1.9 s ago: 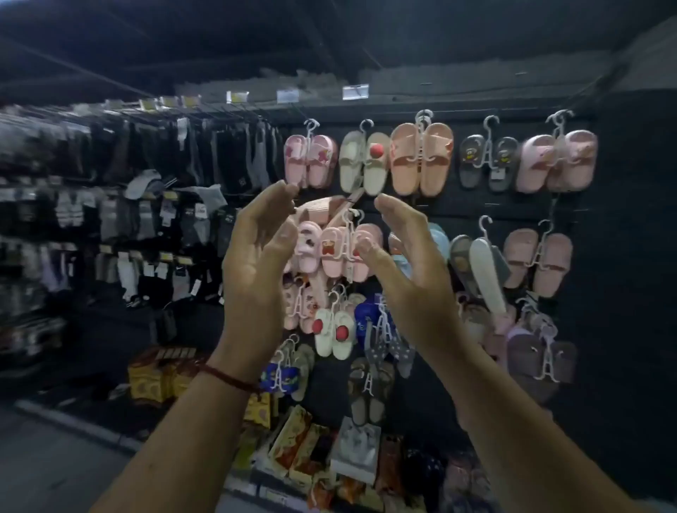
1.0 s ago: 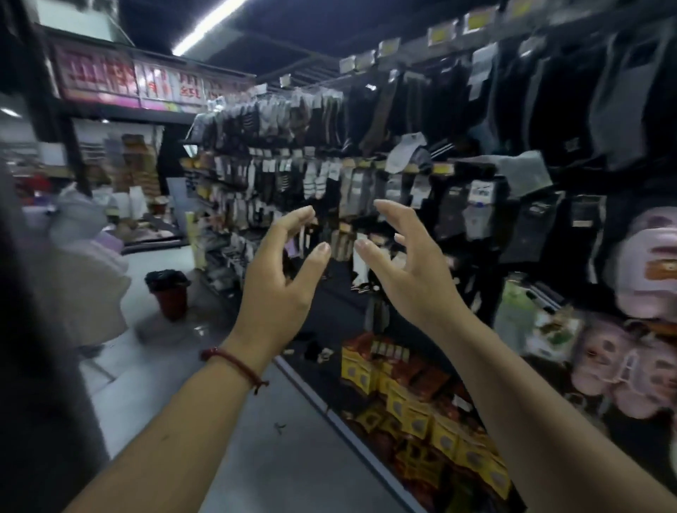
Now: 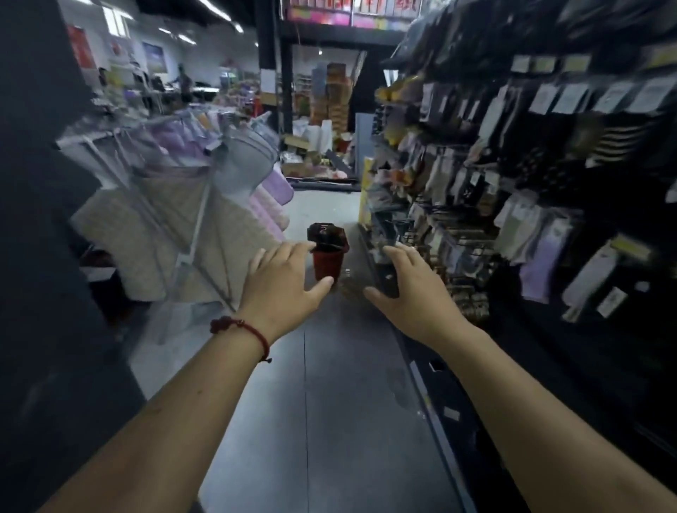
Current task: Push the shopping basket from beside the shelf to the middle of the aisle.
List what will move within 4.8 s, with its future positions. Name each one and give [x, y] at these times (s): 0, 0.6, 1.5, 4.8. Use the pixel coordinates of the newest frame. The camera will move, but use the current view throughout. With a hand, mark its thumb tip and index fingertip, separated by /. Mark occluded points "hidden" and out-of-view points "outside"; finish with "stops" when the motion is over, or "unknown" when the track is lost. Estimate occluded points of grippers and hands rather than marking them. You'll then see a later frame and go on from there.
red shopping basket: [329, 257] [329, 257] [329, 257] [355, 257]
left hand: [331, 277]/[313, 247] [341, 187]/[335, 175] [328, 166]/[324, 168] [392, 211]/[387, 216]
right hand: [364, 286]/[384, 245] [353, 188]/[363, 176] [337, 175]/[344, 176] [323, 229]/[317, 237]

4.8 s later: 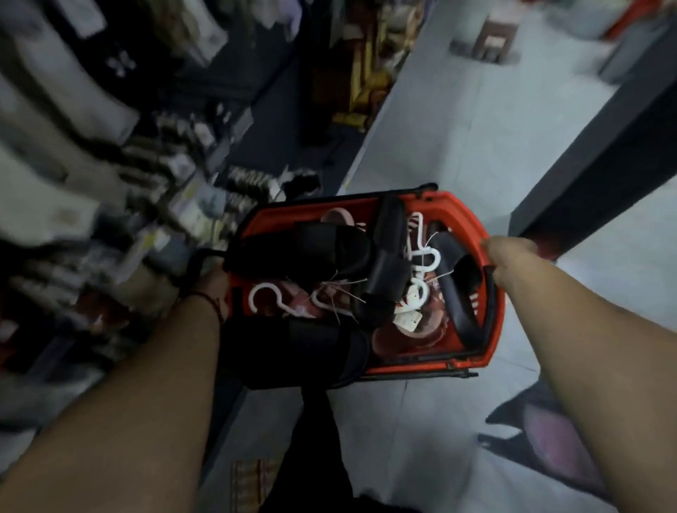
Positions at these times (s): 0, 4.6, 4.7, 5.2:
red shopping basket: [360, 288] outside outside [517, 7]
left hand: [230, 264]/[252, 267] outside outside [557, 4]/[554, 8]
right hand: [476, 243]/[487, 244] outside outside [481, 3]/[479, 8]

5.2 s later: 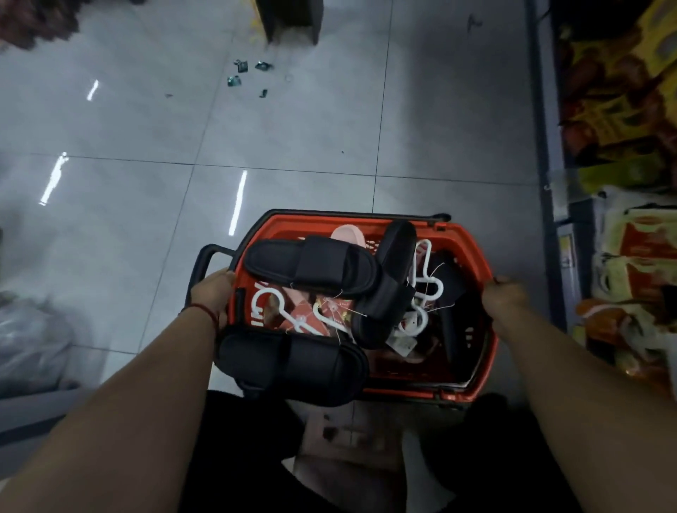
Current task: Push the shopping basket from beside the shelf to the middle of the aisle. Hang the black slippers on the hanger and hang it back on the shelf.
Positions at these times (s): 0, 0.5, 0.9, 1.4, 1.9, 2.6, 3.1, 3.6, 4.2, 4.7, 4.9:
red shopping basket: [358, 309] [358, 306] [356, 323] stops
black slipper: [311, 265] [311, 265] [311, 265] [332, 271] [328, 274] [339, 278] [336, 299] [323, 304] [329, 292] [324, 277] [320, 272]
white plastic slipper hanger: [426, 273] [426, 273] [426, 273] [413, 282] [406, 270] [410, 237] [372, 247] [355, 224] [367, 233] [359, 241] [352, 248]
left hand: [238, 282]/[248, 277] [276, 283]/[270, 282] [313, 307]/[312, 300] [327, 290]/[328, 247] [332, 282]/[330, 259] [343, 284]/[333, 255] [344, 278]/[340, 254] [337, 254]/[338, 262] [327, 275]/[347, 242] [324, 257]/[314, 232] [319, 250]/[304, 226]
right hand: [487, 285]/[483, 285] [448, 289]/[461, 290] [427, 309]/[425, 300] [398, 285]/[403, 285] [403, 288]/[398, 284] [421, 260]/[417, 253] [376, 267]/[374, 263] [354, 267]/[356, 266] [369, 263]/[366, 272] [361, 273]/[360, 282] [356, 280]/[355, 289]

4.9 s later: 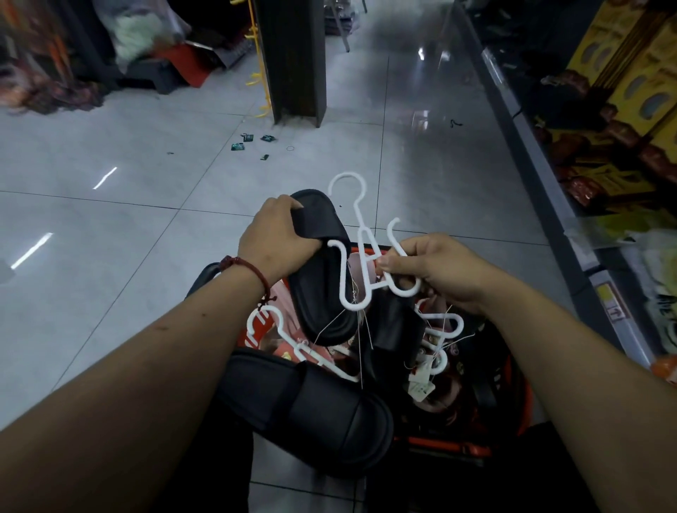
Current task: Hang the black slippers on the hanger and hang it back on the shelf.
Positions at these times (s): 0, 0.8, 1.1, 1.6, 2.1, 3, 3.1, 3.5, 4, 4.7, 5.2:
black slipper: [320, 267] [341, 273] [313, 273] [276, 272] [268, 292] [326, 289] [329, 289] [336, 262] [348, 253] [473, 301] outside
black slipper: [305, 410] [305, 410] [305, 410] [293, 414] [298, 400] [447, 261] [444, 271] [430, 294] [428, 297] outside hidden
white plastic slipper hanger: [365, 245] [360, 214] [351, 210] [320, 222] [319, 250] [381, 268] [384, 264] [389, 229] [407, 216] [650, 171] hidden
left hand: [320, 236]/[302, 206] [366, 284]/[329, 201] [344, 280]/[334, 214] [309, 277]/[298, 214] [299, 309]/[297, 240] [335, 315]/[366, 252] [338, 315]/[369, 250] [352, 291]/[362, 220] [369, 282]/[368, 215] [622, 264]/[539, 166] unknown
right hand: [379, 262]/[377, 277] [377, 229]/[369, 243] [371, 244]/[364, 256] [358, 430]/[389, 408] [363, 365]/[370, 346] [486, 195]/[490, 186] [478, 197]/[479, 187] [438, 210]/[434, 190] [412, 210]/[413, 205] [588, 133]/[573, 166] unknown

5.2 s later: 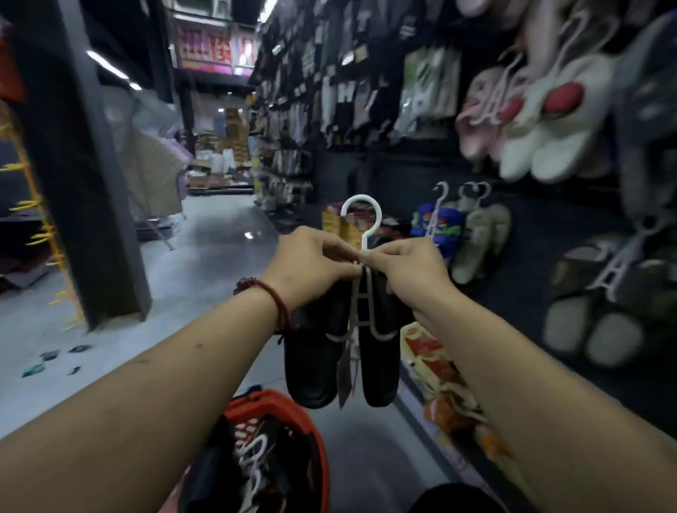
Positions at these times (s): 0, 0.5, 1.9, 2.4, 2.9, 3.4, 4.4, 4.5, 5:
black slipper: [315, 336] [529, 279] outside outside outside outside hidden hidden hidden
black slipper: [381, 333] [645, 290] hidden outside outside hidden hidden hidden hidden
white plastic slipper hanger: [363, 273] [620, 210] hidden outside outside outside hidden hidden hidden
left hand: [359, 272]/[360, 261] [600, 217]/[604, 203] outside outside outside outside [181, 372]/[170, 330] [165, 399]/[156, 355] [199, 482]/[194, 445]
right hand: [360, 249]/[360, 266] [613, 188]/[618, 207] unknown

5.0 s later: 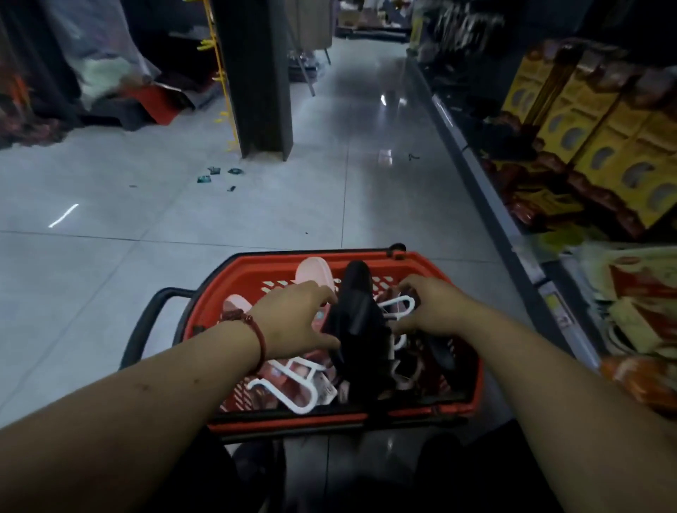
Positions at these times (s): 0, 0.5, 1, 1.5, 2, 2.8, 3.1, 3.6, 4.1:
black slipper: [358, 326] [360, 312] [328, 282] [326, 287] [327, 283] stops
white plastic slipper hanger: [396, 314] [396, 314] [387, 313] [399, 292] [365, 245] [352, 240] [352, 240] [352, 208] [344, 211]
left hand: [342, 339]/[337, 298] [359, 343]/[374, 288] [329, 309]/[328, 265] [326, 317]/[323, 264] [369, 264]/[349, 245] [355, 268]/[339, 256] [375, 267]/[358, 260] [362, 256]/[364, 243] [367, 266]/[356, 259]
right hand: [396, 333]/[396, 300] [417, 323]/[415, 290] [410, 318]/[413, 312] [438, 270]/[426, 274] [408, 256]/[404, 248] [392, 251]/[383, 242] [386, 250]/[379, 243] [392, 237]/[391, 230] [369, 251]/[374, 239]

